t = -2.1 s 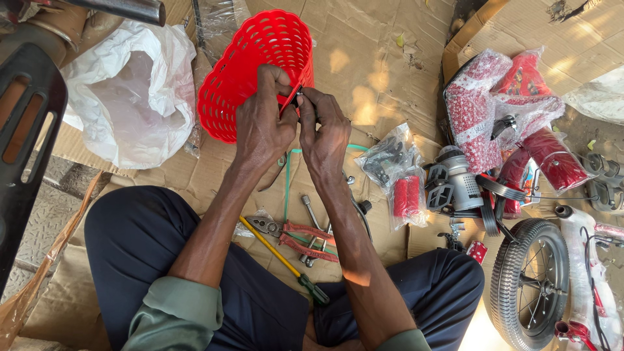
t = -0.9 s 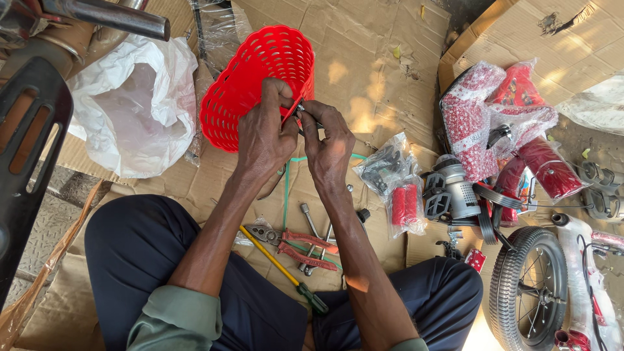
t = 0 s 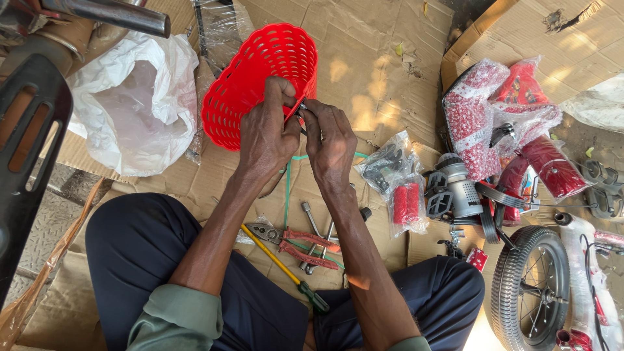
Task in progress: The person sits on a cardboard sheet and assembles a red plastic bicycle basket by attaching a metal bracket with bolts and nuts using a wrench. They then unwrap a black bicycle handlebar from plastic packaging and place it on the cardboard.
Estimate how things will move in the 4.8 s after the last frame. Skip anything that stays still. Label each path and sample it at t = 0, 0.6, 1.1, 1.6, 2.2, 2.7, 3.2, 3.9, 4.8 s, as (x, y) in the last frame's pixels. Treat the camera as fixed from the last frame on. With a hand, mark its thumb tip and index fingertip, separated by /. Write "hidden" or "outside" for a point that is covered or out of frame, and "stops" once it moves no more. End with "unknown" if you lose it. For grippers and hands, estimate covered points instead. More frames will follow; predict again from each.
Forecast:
left hand: (290, 118)/(287, 91) (291, 118)/(287, 91) (290, 118)/(286, 92) (291, 118)/(287, 91) (293, 118)/(288, 91) (298, 119)/(297, 103) (295, 122)/(298, 111) stops

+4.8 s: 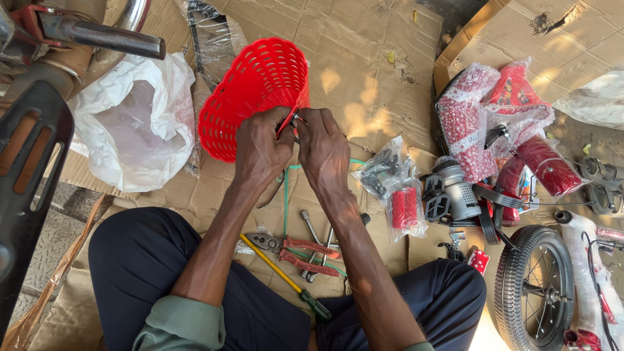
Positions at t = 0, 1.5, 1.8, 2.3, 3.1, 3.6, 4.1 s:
red plastic basket: (253, 96) (269, 91) (275, 89) stops
black metal bracket: (294, 120) (268, 108) (272, 105) stops
small silver nut: (296, 117) (258, 95) (263, 91) stops
small silver nut: hidden hidden (323, 146) (317, 152) (306, 145) stops
left hand: (288, 129)/(291, 118) (248, 97)/(249, 96) (316, 138)/(315, 131) (313, 144)/(305, 152) (298, 138)/(301, 149) (299, 140)/(301, 151) (301, 138)/(300, 141)
right hand: (300, 125)/(303, 115) (250, 182)/(249, 170) (328, 155)/(328, 145) (319, 155)/(317, 147) (309, 147)/(300, 141) (309, 150)/(301, 142) (307, 148)/(305, 138)

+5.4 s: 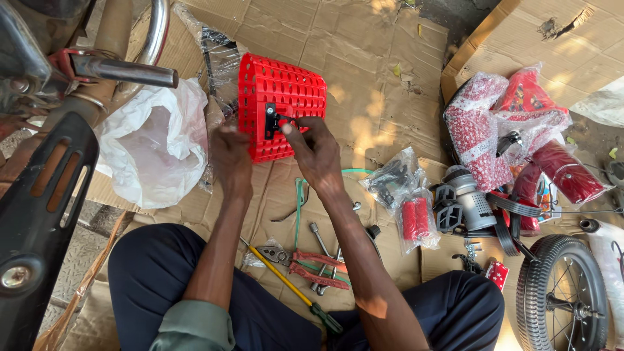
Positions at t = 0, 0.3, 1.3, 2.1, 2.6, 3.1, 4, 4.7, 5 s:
red plastic basket: (281, 105) (260, 113) (260, 115) (271, 131) (279, 118) (276, 111) (273, 109) (275, 113) (274, 117)
black metal bracket: (278, 121) (273, 118) (272, 124) (285, 126) (294, 125) (292, 125) (284, 123) (294, 128) (295, 131)
small silver nut: (270, 110) (259, 112) (259, 118) (267, 126) (275, 126) (274, 125) (267, 126) (275, 129) (278, 131)
small silver nut: hidden hidden hidden (312, 157) (300, 140) (296, 141) (291, 138) (291, 144) (291, 146)
left hand: (223, 122)/(235, 129) (240, 126)/(254, 131) (250, 131)/(266, 138) (274, 132)/(276, 126) (283, 131)/(283, 126) (281, 131)/(280, 122) (276, 128)/(275, 122) (283, 134)/(282, 127) (286, 137)/(285, 130)
right hand: (287, 128)/(296, 128) (281, 115)/(287, 126) (281, 122)/(287, 131) (314, 159)/(311, 149) (301, 147)/(303, 138) (296, 147)/(299, 138) (286, 153)/(295, 144) (300, 152)/(302, 141) (300, 152)/(303, 146)

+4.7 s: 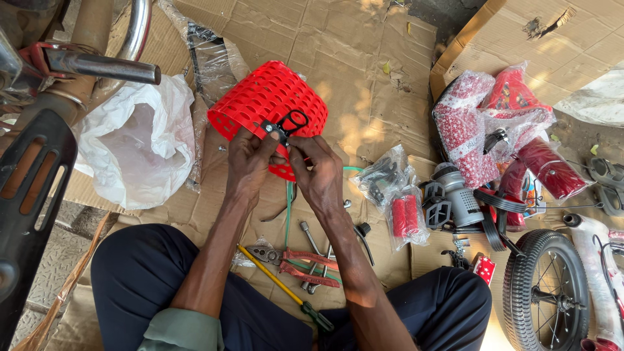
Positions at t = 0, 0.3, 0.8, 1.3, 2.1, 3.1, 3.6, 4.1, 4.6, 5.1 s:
red plastic basket: (268, 112) (267, 116) (266, 133) (271, 127) (265, 121) (264, 115) stops
black metal bracket: (287, 127) (288, 130) (294, 131) (269, 154) (294, 138) (288, 135) (293, 143) (296, 148) stops
small silver nut: (268, 128) (271, 130) (278, 122) (264, 143) (280, 122) (275, 118) (281, 126) hidden hidden hidden
small silver nut: (284, 143) (284, 145) (285, 149) (262, 168) hidden hidden hidden hidden hidden hidden
Y-shaped socket wrench: (318, 256) (318, 256) (318, 256) (318, 256) (318, 256) (353, 220) (348, 169) (322, 156) (316, 162) (323, 161)
left hand: (276, 133)/(275, 126) (279, 136)/(279, 129) (268, 121)/(279, 127) (246, 118)/(264, 139) (284, 132)/(274, 129) (278, 127)/(273, 121) (282, 136)/(277, 135) (286, 139)/(280, 136) (286, 142)/(285, 133) (286, 142)/(288, 133)
right hand: (293, 151)/(295, 140) (293, 151)/(296, 146) (315, 143)/(320, 148) (282, 149)/(282, 154) (322, 161)/(316, 162) (369, 204)/(365, 202) (348, 170)/(350, 166) (326, 158)/(319, 150) (327, 166)/(315, 155) (324, 156)/(338, 152)

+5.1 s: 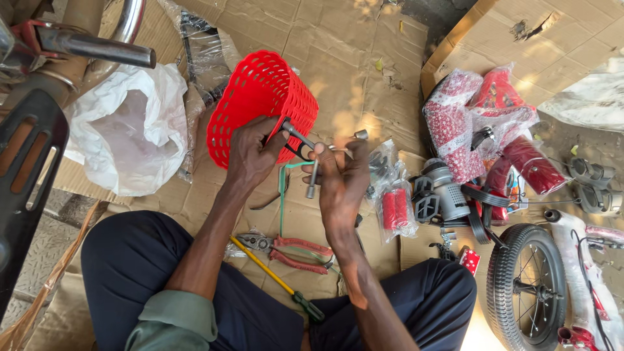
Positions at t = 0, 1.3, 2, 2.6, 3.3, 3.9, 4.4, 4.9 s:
black metal bracket: (294, 144) (298, 153) (295, 117) (300, 125) (308, 131) (305, 136) (305, 129) (308, 142)
small silver nut: hidden hidden (283, 100) (292, 107) (302, 114) (302, 120) (296, 111) (303, 123)
Y-shaped socket wrench: (322, 149) (312, 148) (325, 155) (321, 149) (326, 152) (316, 157) (319, 160) (319, 163)
left hand: (283, 135)/(285, 126) (287, 142)/(289, 137) (283, 136)/(274, 121) (287, 140)/(277, 136) (289, 144)/(284, 139) (284, 147)/(285, 141) (284, 142)/(279, 140) (286, 149)/(283, 146)
right hand: (321, 148)/(334, 145) (305, 139)/(306, 153) (316, 162)/(317, 156) (321, 152)/(320, 146) (327, 149)/(347, 146) (321, 168)/(321, 150) (311, 165)/(316, 158) (316, 163)/(320, 169)

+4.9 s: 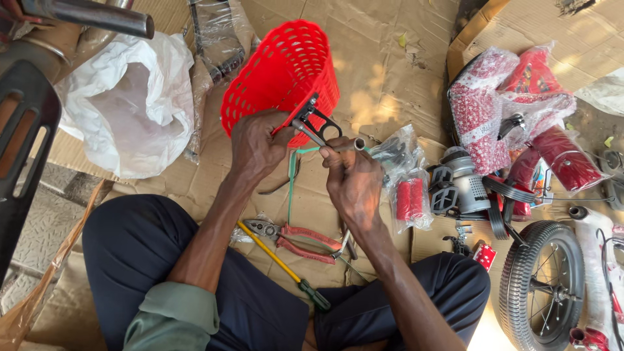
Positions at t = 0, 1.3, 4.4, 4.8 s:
red plastic basket: (281, 84) (262, 84) (280, 120) (297, 125)
black metal bracket: (318, 122) (289, 84) hidden (337, 156)
small silver nut: (313, 100) (276, 70) hidden hidden
Y-shaped socket wrench: (331, 147) (295, 221) (269, 228) (269, 228)
left hand: (294, 129)/(291, 125) (282, 110)/(273, 102) (278, 133)/(269, 129) (316, 164)/(307, 155)
right hand: (326, 145)/(330, 152) (303, 231)/(304, 216) outside outside

